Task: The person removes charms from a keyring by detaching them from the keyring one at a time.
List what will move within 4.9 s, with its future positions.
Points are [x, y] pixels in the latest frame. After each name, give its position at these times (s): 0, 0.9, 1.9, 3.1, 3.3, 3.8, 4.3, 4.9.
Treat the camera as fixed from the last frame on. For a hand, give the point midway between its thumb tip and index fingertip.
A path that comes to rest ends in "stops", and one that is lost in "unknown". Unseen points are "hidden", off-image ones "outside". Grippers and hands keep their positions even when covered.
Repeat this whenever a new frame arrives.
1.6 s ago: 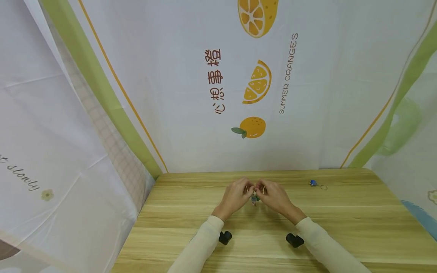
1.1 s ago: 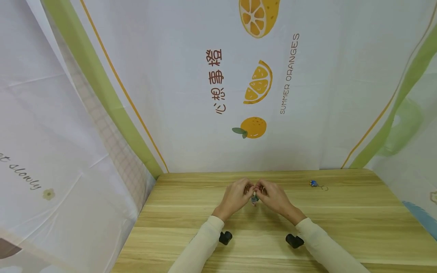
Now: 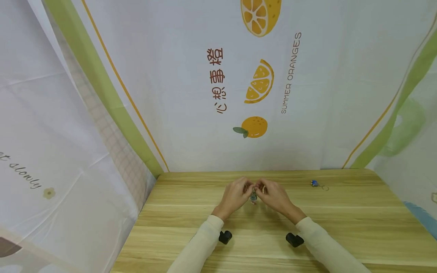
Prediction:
green charm: [254, 197] [256, 199] [265, 195] [288, 192] [290, 192] [298, 192] [305, 192] [313, 192]
right hand: [253, 190] [254, 193] [264, 187] [287, 184] [290, 184] [299, 184] [310, 184] [321, 187]

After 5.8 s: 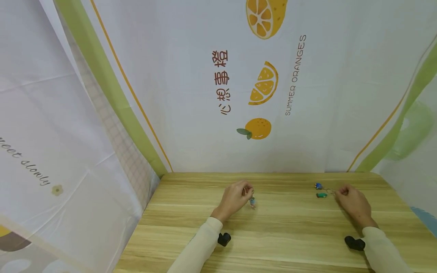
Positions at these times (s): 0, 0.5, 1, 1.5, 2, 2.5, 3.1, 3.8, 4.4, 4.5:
pale blue and pink figure charm: [253, 202] [252, 202] [253, 201] [255, 201] [256, 198] [256, 198] [259, 198] [265, 202] stops
right hand: [337, 193] [339, 196] [338, 197] [315, 192] [279, 186] [253, 195] [255, 193] stops

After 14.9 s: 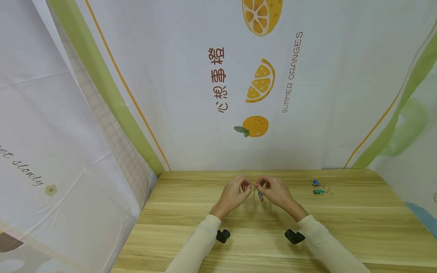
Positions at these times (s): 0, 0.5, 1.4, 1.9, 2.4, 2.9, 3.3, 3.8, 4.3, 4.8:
pale blue and pink figure charm: [261, 196] [260, 196] [266, 194] [269, 192] [275, 189] [285, 188] [292, 188] [302, 188] [313, 192] [320, 196]
keyring with metal key: [254, 191] [255, 192] [242, 186] [239, 186] [238, 186] [236, 187] [234, 186] [227, 186] [220, 187] [216, 189]
left hand: [248, 187] [250, 188] [241, 179] [237, 177] [236, 178] [233, 178] [230, 177] [224, 178] [218, 178] [213, 181]
right hand: [253, 187] [252, 188] [260, 187] [264, 185] [270, 182] [281, 180] [289, 180] [300, 180] [311, 183] [320, 188]

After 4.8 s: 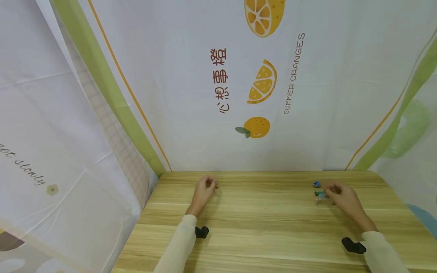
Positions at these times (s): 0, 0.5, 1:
left hand: [214, 181] [209, 187] [205, 191]
right hand: [322, 190] [331, 192] [337, 195]

